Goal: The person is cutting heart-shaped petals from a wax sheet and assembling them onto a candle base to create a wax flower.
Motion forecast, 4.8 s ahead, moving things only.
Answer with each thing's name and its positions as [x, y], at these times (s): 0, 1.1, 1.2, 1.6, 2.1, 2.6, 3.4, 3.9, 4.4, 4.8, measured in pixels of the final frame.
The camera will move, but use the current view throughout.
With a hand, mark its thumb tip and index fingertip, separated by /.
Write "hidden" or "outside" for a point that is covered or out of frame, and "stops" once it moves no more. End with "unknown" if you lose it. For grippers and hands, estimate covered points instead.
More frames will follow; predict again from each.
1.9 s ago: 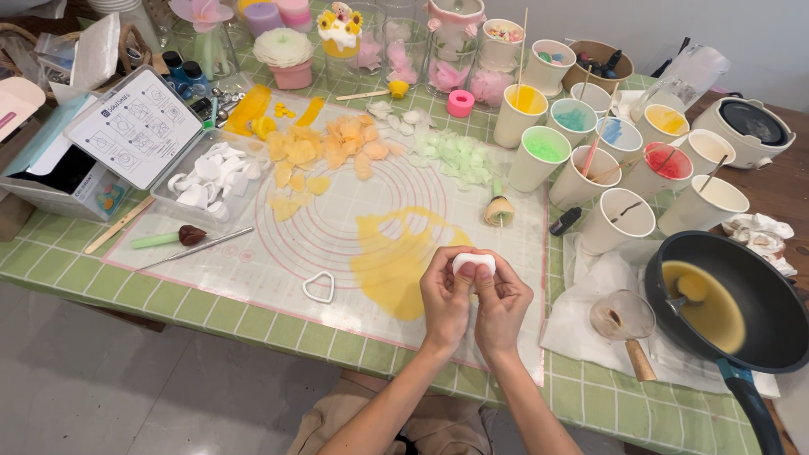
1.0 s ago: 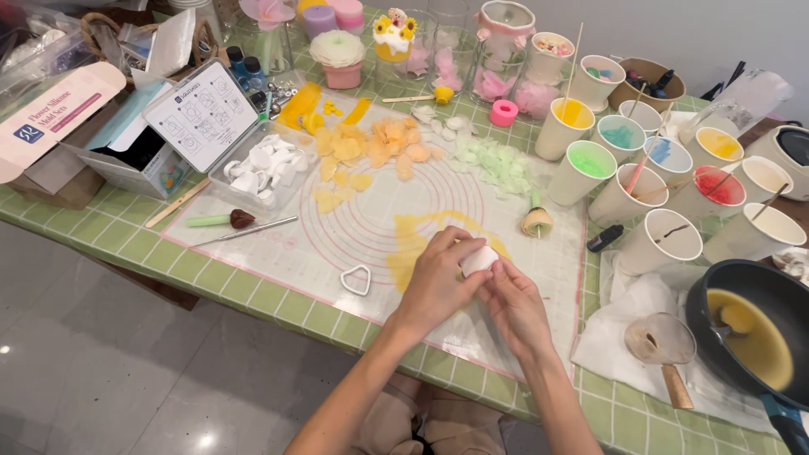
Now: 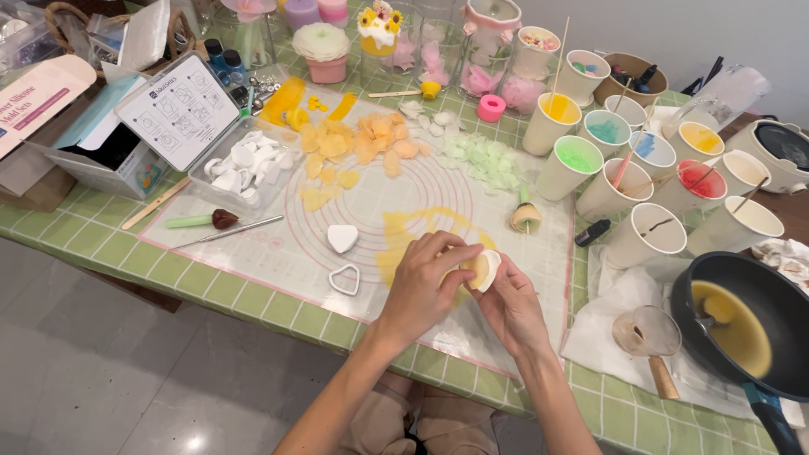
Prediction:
white petal mold bottom half: [487, 270] [503, 310] [502, 310] [502, 299] [512, 308] [521, 311] hidden hidden hidden hidden
yellow heart-shaped wax petal: [477, 270] [452, 284] [451, 284] [458, 275] [460, 277] [466, 267] [312, 225] stops
left hand: [472, 275]/[479, 248] [446, 276]/[445, 247] [448, 277]/[448, 248] [454, 271]/[453, 241] [456, 268]/[457, 237] [448, 259]/[448, 268] [313, 219]/[303, 226] [288, 178]/[291, 178] [300, 168]/[303, 165] [302, 151]/[305, 149]
right hand: [501, 264]/[480, 248] [468, 297]/[466, 282] [466, 300]/[466, 284] [471, 292]/[474, 275] [472, 287]/[476, 274] [483, 279]/[489, 274] [480, 275]/[481, 258] [487, 277]/[486, 263] [496, 275]/[493, 263] [492, 256]/[490, 246]

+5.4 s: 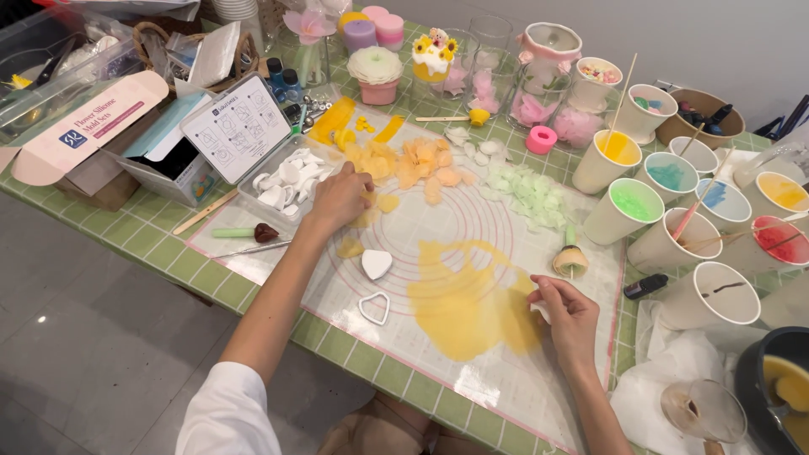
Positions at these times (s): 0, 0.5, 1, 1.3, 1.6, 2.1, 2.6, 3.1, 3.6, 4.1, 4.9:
white petal mold bottom half: hidden hidden hidden hidden [546, 308] [558, 313] [551, 307] [558, 306] [570, 291] [566, 284] [574, 284]
left hand: [366, 208]/[367, 192] [376, 193]/[371, 184] [382, 193]/[376, 177] [372, 153]/[366, 139] [339, 154]/[345, 149] [362, 153]/[371, 138] [376, 159]/[387, 145] [400, 119]/[388, 109] [344, 212]/[345, 207] [368, 201]/[369, 193] [365, 165]/[364, 157]
right hand: [545, 283]/[533, 280] [548, 283]/[535, 280] [547, 283]/[534, 279] [551, 280]/[538, 277] [556, 281]/[541, 277] [574, 285]/[559, 278] [562, 280]/[546, 277] [573, 278]/[556, 274] [596, 280]/[568, 267] [578, 273]/[559, 255] [588, 274]/[568, 258]

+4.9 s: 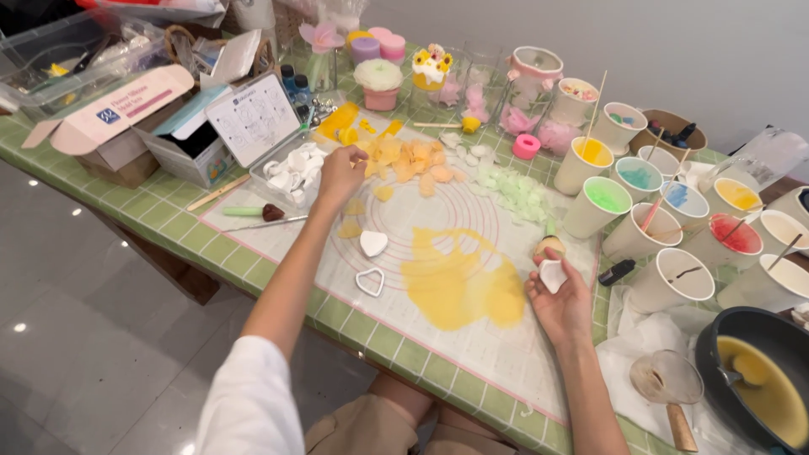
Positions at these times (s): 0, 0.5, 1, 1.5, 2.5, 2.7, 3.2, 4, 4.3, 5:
white petal mold bottom half: [552, 274] [565, 276] [571, 276] [572, 285] [565, 282] [553, 281] hidden hidden hidden hidden
white heart-shaped cutter: [369, 282] [369, 282] [369, 282] [369, 282] [419, 257] [424, 258] [426, 258] [428, 261] stops
left hand: [364, 164]/[364, 157] [350, 205]/[351, 198] [370, 218]/[367, 206] [360, 265]/[346, 262] [425, 275]/[417, 244] [433, 275]/[423, 246] [435, 277]/[423, 248] [431, 285]/[427, 251] [399, 273]/[417, 250] [416, 267]/[418, 263]
right hand: [564, 264]/[547, 251] [579, 264]/[560, 249] [594, 267]/[571, 252] [597, 275]/[570, 261] [592, 267]/[571, 262] [567, 266]/[555, 263] [535, 264]/[525, 261] [434, 274]/[435, 251] [435, 275]/[437, 257] [435, 280]/[440, 266]

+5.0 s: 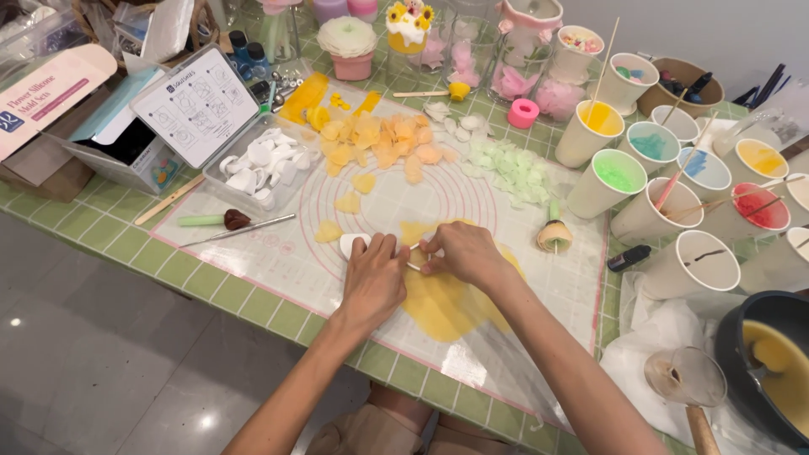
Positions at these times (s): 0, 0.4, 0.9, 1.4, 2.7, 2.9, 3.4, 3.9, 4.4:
white petal mold bottom half: hidden hidden hidden hidden [495, 305] [514, 343] [525, 350] [536, 357] [550, 351]
white heart-shaped cutter: [418, 255] [415, 257] [417, 254] [421, 252] [441, 250] [466, 304] [480, 332] [482, 330] [511, 336]
yellow heart-shaped wax petal: hidden hidden hidden hidden [441, 252] [467, 307] [480, 335] [484, 333] [519, 332]
left hand: [403, 262]/[405, 256] [400, 263]/[400, 256] [422, 268]/[413, 245] [426, 270]/[418, 242] [448, 258]/[454, 253] [478, 309]/[485, 306] [493, 337]/[487, 338] [494, 334]/[500, 334] [515, 332]/[535, 315]
right hand: [426, 271]/[431, 254] [425, 271]/[428, 256] [446, 289]/[449, 246] [442, 300]/[451, 261] [457, 308]/[470, 264] [479, 336]/[483, 299] [496, 353]/[496, 333] [503, 351]/[509, 326] [530, 344]/[519, 335]

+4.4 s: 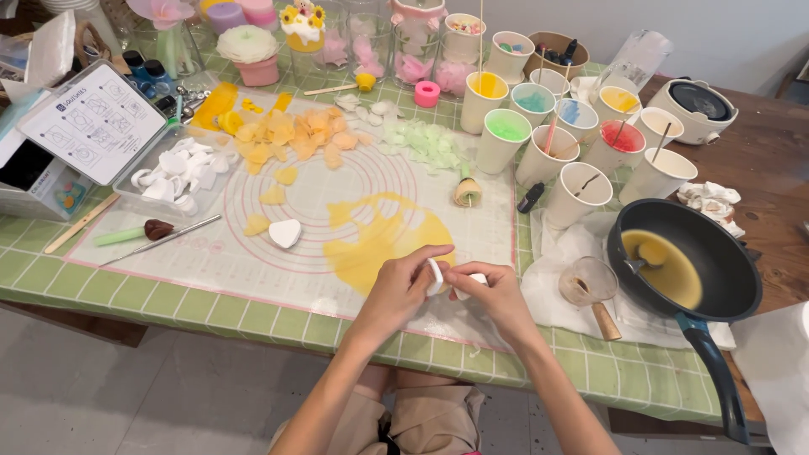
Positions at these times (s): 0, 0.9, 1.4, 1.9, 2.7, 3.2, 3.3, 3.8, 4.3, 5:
white petal mold top half: [284, 233] [284, 233] [284, 233] [284, 233] [284, 233] [345, 233] [394, 241] [463, 268] [461, 264] [476, 261]
white petal mold bottom half: [471, 283] [512, 290] [474, 274] [464, 276] [462, 274] [457, 270] [458, 266] hidden hidden [461, 252]
white heart-shaped cutter: [435, 277] [463, 310] stops
yellow heart-shaped wax petal: [442, 272] [495, 258] [471, 274] [464, 275] [462, 273] [458, 270] [458, 266] hidden hidden hidden
left hand: [434, 269]/[449, 252] [477, 258]/[482, 256] [467, 267]/[458, 265] [462, 269]/[453, 271] [371, 238]/[366, 219] [352, 250]/[345, 221] [400, 261]/[396, 229] [471, 295]/[473, 232] [468, 288]/[469, 225] [464, 274]/[452, 230]
right hand: [453, 281]/[444, 277] [514, 267]/[504, 265] [491, 262]/[462, 253] [485, 263]/[455, 254] [480, 263]/[458, 252] [486, 257]/[454, 247] [480, 258]/[456, 247] [475, 263]/[458, 244] [486, 257]/[460, 245] [489, 267]/[474, 242]

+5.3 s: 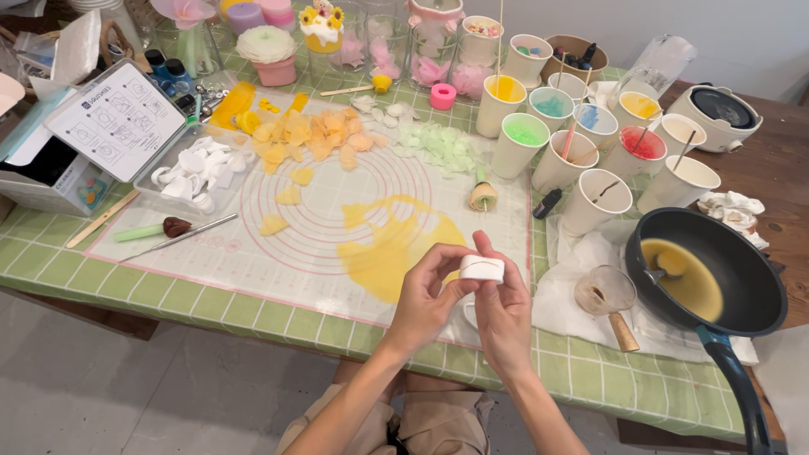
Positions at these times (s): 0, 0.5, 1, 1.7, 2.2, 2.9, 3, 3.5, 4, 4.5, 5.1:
white petal mold top half: [482, 270] [480, 270] [531, 249] [617, 236] [624, 210] [694, 70] [692, 68] [678, 62] [691, 65] [732, 80] [708, 61]
black frying pan with melted wax: [707, 272] [707, 272] [707, 272] [709, 264] [789, 240] outside [796, 81] [755, 67] [755, 38] stops
left hand: [479, 283]/[475, 257] [470, 270]/[476, 260] [534, 262]/[525, 240] [603, 239]/[601, 219] [612, 214]/[609, 196] [686, 68]/[686, 58] [683, 69]/[683, 61] [668, 69]/[670, 61] [685, 71]/[685, 66] [726, 89]/[726, 83] [699, 69]/[701, 64]
right hand: [493, 277]/[486, 248] [485, 279]/[479, 261] [549, 254]/[526, 239] [707, 359]/[710, 382] [787, 346]/[784, 360] [808, 160]/[796, 161] [783, 149]/[774, 152] [740, 130]/[733, 136] [751, 161]/[755, 163] [724, 139]/[720, 143] [718, 152]/[727, 144]

